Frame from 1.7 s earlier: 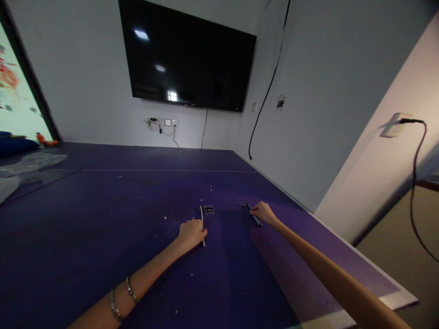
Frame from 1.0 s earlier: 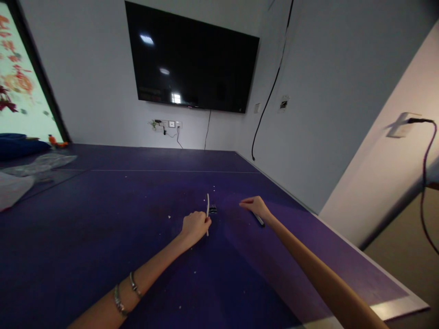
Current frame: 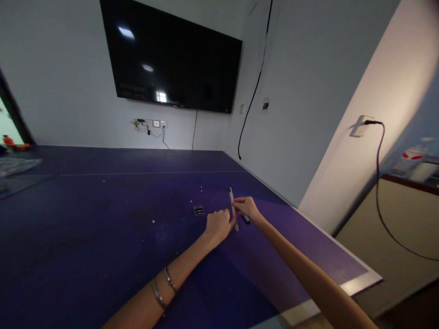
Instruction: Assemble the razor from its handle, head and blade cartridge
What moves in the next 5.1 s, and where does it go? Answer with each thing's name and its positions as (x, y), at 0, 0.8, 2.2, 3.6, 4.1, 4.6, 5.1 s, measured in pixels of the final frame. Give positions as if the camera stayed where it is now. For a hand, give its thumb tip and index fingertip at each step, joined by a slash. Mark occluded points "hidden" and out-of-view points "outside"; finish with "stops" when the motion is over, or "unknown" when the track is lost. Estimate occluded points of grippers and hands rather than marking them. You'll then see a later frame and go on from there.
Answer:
white toothbrush: (234, 209) (249, 213) (245, 216) stops
blade cartridge pack: (198, 210) (199, 210) (223, 216) (255, 210) hidden hidden hidden
left hand: (233, 216)/(227, 217) (196, 215)/(196, 203) (221, 222)/(220, 206) (188, 214)/(187, 208) stops
right hand: (233, 204)/(231, 203) (248, 209)/(248, 211) (227, 222)/(220, 210) (261, 212)/(253, 202) (245, 213)/(245, 215) (245, 216)/(243, 214) (235, 207)/(235, 206)

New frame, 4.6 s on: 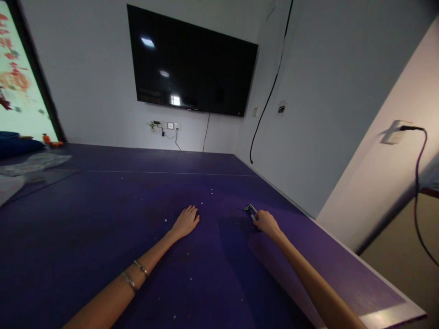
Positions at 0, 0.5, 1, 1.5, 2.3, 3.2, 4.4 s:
grey and black razor handle: (251, 215) (251, 215) (251, 215) (251, 215) (251, 215) (252, 219) (232, 209)
left hand: (199, 216)/(197, 210) (197, 213)/(197, 208) (172, 214)/(173, 209) (170, 217)/(169, 211) unknown
right hand: (257, 222)/(255, 220) (246, 212)/(246, 211) (220, 219)/(219, 212) (219, 219)/(218, 214) (220, 219)/(218, 213) (255, 217)/(256, 218) (236, 216)/(236, 220)

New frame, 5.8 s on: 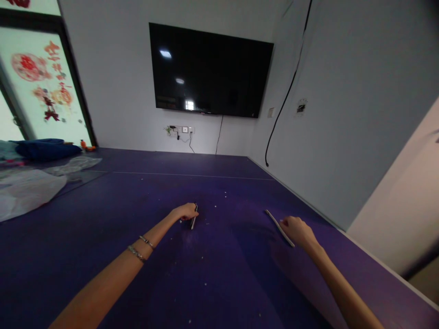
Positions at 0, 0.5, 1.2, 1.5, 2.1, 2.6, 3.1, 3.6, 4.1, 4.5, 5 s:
white toothbrush: (280, 228) (279, 228) (235, 225) (215, 224) (208, 222) stops
blade cartridge pack: (287, 225) (287, 225) (287, 225) (287, 225) (287, 225) (287, 225) (287, 225) (288, 225) (287, 224) (264, 217) (223, 216)
left hand: (197, 215)/(192, 219) (200, 215)/(194, 218) (199, 219)/(195, 223) (200, 219)/(196, 223) (200, 219)/(196, 222) (191, 206)/(190, 216) stops
right hand: (280, 222)/(283, 230) (278, 230)/(283, 235) (235, 226)/(236, 233) (215, 224)/(217, 228) (207, 221)/(210, 224) (252, 216)/(252, 212) (294, 230)/(288, 216) (295, 229)/(284, 218) (293, 229)/(286, 221) (268, 221)/(264, 213) (227, 221)/(223, 212)

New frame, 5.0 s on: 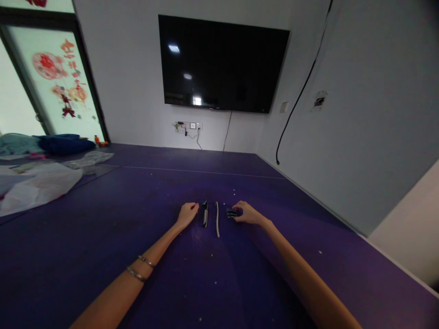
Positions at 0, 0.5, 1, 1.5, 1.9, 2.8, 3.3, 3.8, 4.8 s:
left hand: (198, 204)/(196, 214) (198, 204)/(196, 214) (199, 204)/(197, 214) (197, 203)/(195, 213) (197, 204)/(195, 213) (189, 201)/(190, 201) (188, 205)/(186, 200) (188, 205)/(186, 200) (211, 211)/(205, 211)
right hand: (236, 219)/(232, 210) (232, 220)/(228, 210) (230, 220)/(227, 209) (237, 216)/(236, 208) (232, 221)/(231, 211) (250, 214)/(247, 208) (254, 216)/(250, 210) stops

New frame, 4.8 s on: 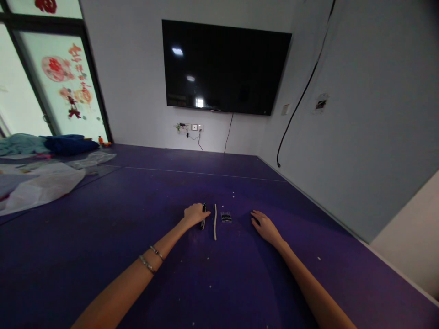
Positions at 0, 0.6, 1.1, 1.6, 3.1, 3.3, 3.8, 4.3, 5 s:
grey and black razor handle: (204, 217) (201, 210) (194, 208) (195, 211) (208, 202) (210, 202) (212, 201) stops
white toothbrush: (215, 222) (215, 222) (215, 222) (215, 222) (215, 222) (215, 222) (215, 222) (217, 223) (242, 193)
left hand: (210, 213)/(203, 213) (206, 204)/(202, 210) (197, 201)/(199, 205) (201, 201)/(198, 208) (209, 197)/(215, 201) (213, 199)/(217, 201) (217, 201)/(217, 199) (220, 206)/(215, 203) (219, 207)/(215, 204)
right hand: (252, 219)/(250, 214) (253, 220)/(250, 214) (253, 220)/(250, 214) (253, 219)/(250, 214) (253, 220)/(250, 214) (252, 217)/(249, 211) (220, 222)/(224, 228) (216, 222)/(218, 226) (250, 197)/(245, 195)

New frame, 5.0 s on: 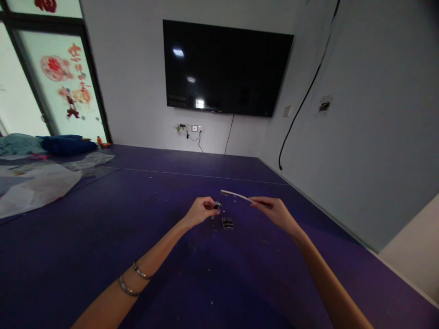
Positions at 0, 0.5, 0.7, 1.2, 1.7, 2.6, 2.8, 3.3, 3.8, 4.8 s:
white toothbrush: (246, 198) (242, 205) (242, 207) (244, 204) (245, 205) (243, 206) (244, 205) (245, 205) (245, 207) (248, 208)
right hand: (254, 203)/(249, 200) (250, 207)/(247, 207) (250, 207)/(247, 208) (250, 206)/(248, 206) (251, 206)/(249, 207) stops

